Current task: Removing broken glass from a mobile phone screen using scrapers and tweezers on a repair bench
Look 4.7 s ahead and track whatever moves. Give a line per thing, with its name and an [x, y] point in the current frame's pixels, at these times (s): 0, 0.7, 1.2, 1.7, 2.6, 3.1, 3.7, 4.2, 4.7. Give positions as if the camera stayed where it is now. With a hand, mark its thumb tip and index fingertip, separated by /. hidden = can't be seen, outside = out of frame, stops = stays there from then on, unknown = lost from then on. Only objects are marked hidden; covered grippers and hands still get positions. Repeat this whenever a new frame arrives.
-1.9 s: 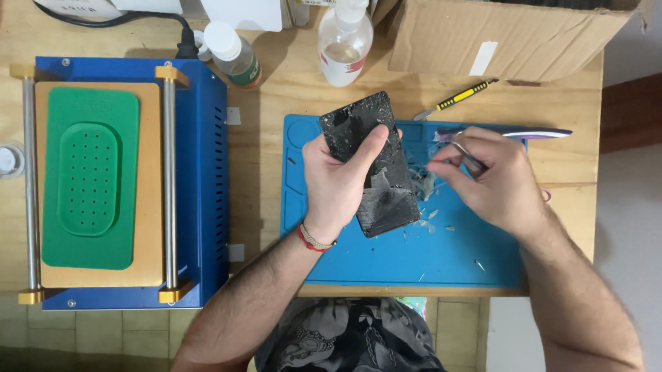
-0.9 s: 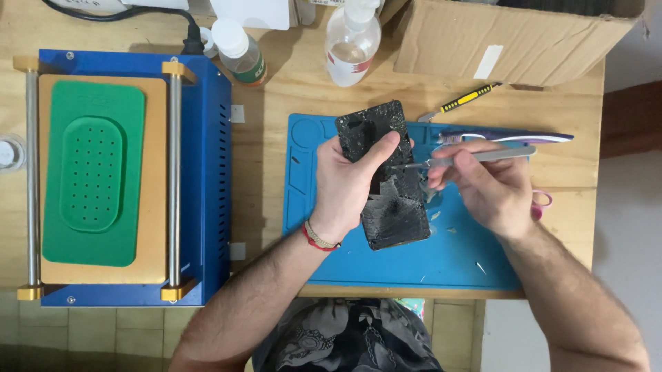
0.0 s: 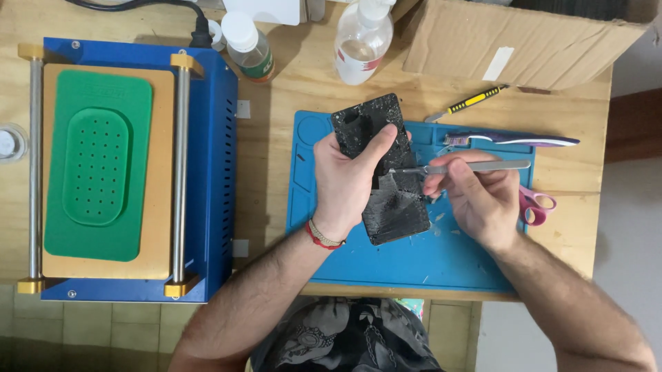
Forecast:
black phone screen with shattered glass: [382, 169] [385, 172] [385, 178] [389, 187] [386, 178] [384, 174] [381, 170] [366, 152] [393, 163]
metal scalpel: [461, 167] [467, 164] [456, 167] [451, 170] [453, 166] [456, 164] [457, 161] [461, 174] [464, 182]
left hand: [402, 132]/[397, 124] [403, 141]/[399, 136] [414, 144]/[409, 134] [410, 157]/[411, 160] [405, 143]/[400, 132] [401, 140]/[395, 131] [396, 126]/[388, 118] [369, 115]/[364, 110] [408, 143]/[406, 150]
right hand: [455, 167]/[436, 163] [465, 163]/[443, 163] [450, 166]/[429, 171] [445, 172]/[426, 179] [450, 165]/[431, 171] [452, 164]/[432, 169] [452, 159]/[433, 164] [457, 169]/[434, 180] [470, 169]/[455, 177]

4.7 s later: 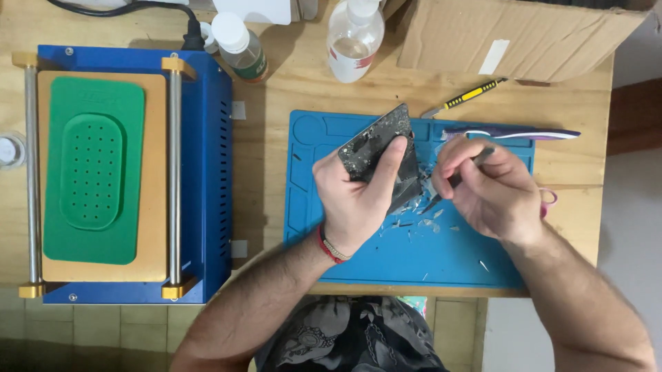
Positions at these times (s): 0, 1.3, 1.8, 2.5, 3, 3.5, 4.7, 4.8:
black phone screen with shattered glass: [385, 161] [354, 148] [401, 203] [410, 213] [403, 203] [386, 175] [381, 172] [364, 165]
metal scalpel: [458, 179] [485, 111] [519, 135] [547, 142] [560, 158] hidden [445, 208] [445, 208]
left hand: [399, 140]/[399, 147] [356, 111]/[359, 110] [435, 198]/[450, 170] [444, 196]/[464, 140] [434, 174]/[443, 138] [406, 141]/[405, 130] [390, 146]/[393, 136] [365, 133]/[368, 123]
right hand: [464, 165]/[449, 174] [499, 94]/[485, 105] [539, 119]/[501, 138] [510, 136]/[504, 136] [530, 144]/[508, 141] [413, 190]/[407, 189] [408, 185]/[411, 189] [408, 187]/[413, 189]

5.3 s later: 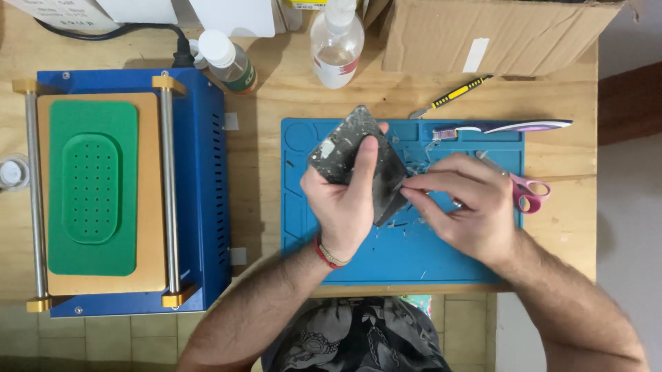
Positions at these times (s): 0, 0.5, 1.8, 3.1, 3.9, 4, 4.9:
black phone screen with shattered glass: [364, 168] [380, 178] [387, 184] [385, 183] [354, 158] [352, 158] [415, 176]
metal scalpel: [458, 200] hidden hidden hidden [456, 190] [448, 192] [499, 163]
left hand: [374, 136]/[375, 130] [396, 145]/[397, 135] [407, 148]/[406, 143] [402, 148]/[406, 143] [355, 120]/[361, 118] [354, 120]/[360, 116] [401, 158]/[390, 107]
right hand: [409, 181]/[405, 180] [411, 181]/[397, 188] [417, 177]/[403, 189] [411, 198]/[399, 192] [425, 181]/[440, 174] [415, 191]/[431, 181] [458, 180]/[457, 173]

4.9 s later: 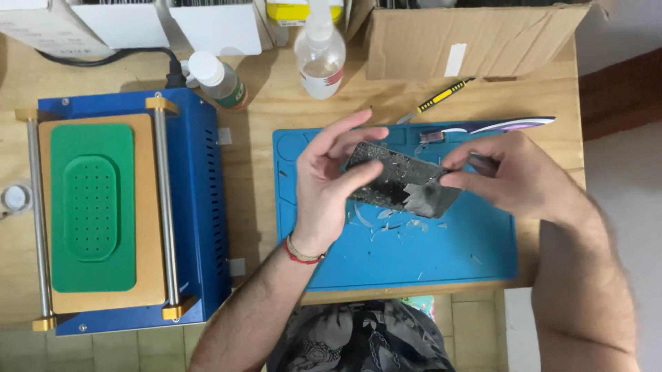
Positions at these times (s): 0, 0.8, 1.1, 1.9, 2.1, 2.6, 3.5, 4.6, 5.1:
black phone screen with shattered glass: [401, 181] [425, 221] [381, 165] [376, 170] [374, 168] [371, 171] [370, 178] [363, 173] [364, 177]
metal scalpel: [482, 163] [560, 134] [505, 122] [467, 152] [466, 150] [455, 153] [452, 154] [432, 155] [430, 155]
left hand: [384, 165]/[370, 116] [419, 183]/[443, 174] [379, 156]/[387, 136] [365, 145]/[380, 133] [356, 141]/[379, 128] [362, 145]/[382, 134] [372, 145]/[393, 139] [360, 141]/[381, 134] [369, 144]/[386, 138]
right hand: [444, 182]/[444, 175] [609, 102]/[536, 101] [588, 72]/[525, 104] [453, 159]/[448, 149] [452, 152]/[447, 145] [442, 154]/[441, 148] [438, 161]/[435, 156] [420, 161]/[418, 153] [420, 163]/[411, 159]

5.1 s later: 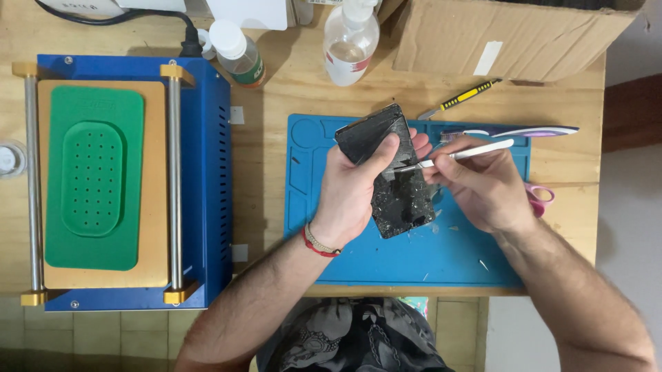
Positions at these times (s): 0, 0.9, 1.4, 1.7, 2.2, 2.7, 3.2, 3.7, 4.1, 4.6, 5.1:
black phone screen with shattered glass: [386, 172] [385, 180] [393, 187] [391, 185] [387, 175] [397, 168] [404, 168] [363, 142] [366, 146] [375, 156] [382, 164]
metal scalpel: [454, 156] [448, 161] [448, 162] [455, 162] [464, 198] [392, 243] [429, 215] [493, 197] [509, 182] [530, 162] [490, 150]
left hand: [397, 138]/[412, 134] [422, 148]/[421, 142] [431, 153]/[433, 147] [429, 151]/[431, 144] [396, 137]/[411, 136] [395, 134]/[416, 128] [409, 153]/[429, 133] [345, 116]/[365, 97] [315, 156]/[379, 105] [305, 147]/[390, 113] [377, 147]/[404, 120]
right hand: [442, 163]/[433, 158] [433, 170]/[427, 167] [440, 167]/[431, 167] [439, 171]/[431, 169] [437, 196]/[437, 189] [394, 240]/[388, 236] [400, 205]/[411, 186] [440, 172]/[457, 173] [432, 172]/[444, 165] [558, 121]/[494, 163] [481, 154]/[470, 142]

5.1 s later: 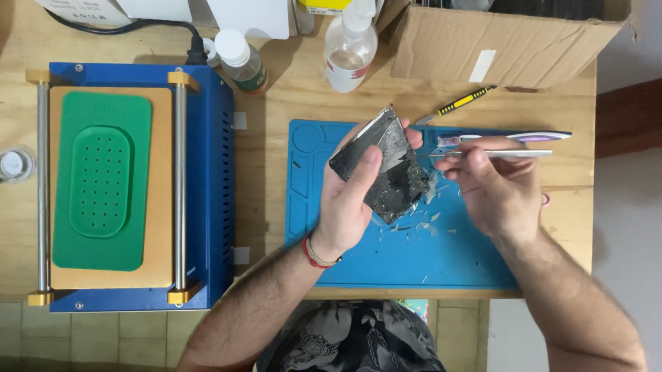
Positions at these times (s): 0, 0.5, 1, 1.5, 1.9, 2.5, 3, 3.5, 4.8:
black phone screen with shattered glass: [380, 166] [387, 171] [384, 177] [385, 180] [383, 182] [390, 182] [392, 183] [394, 190] [395, 200]
metal scalpel: [484, 154] [474, 155] [468, 159] [468, 161] [460, 162] [456, 164] [461, 161] [478, 162] [432, 216]
left hand: [374, 150]/[401, 125] [387, 144]/[409, 132] [391, 142]/[414, 143] [396, 144]/[416, 150] [399, 141]/[413, 145] [394, 148]/[415, 145] [418, 151]/[426, 139] [421, 153]/[425, 143] [412, 159]/[423, 155]
right hand: [476, 158]/[465, 146] [469, 156]/[456, 145] [461, 160]/[445, 154] [457, 162]/[444, 157] [443, 166]/[430, 160] [444, 165]/[446, 169] [452, 162]/[440, 162] [453, 160]/[440, 160] [429, 200]/[421, 183]

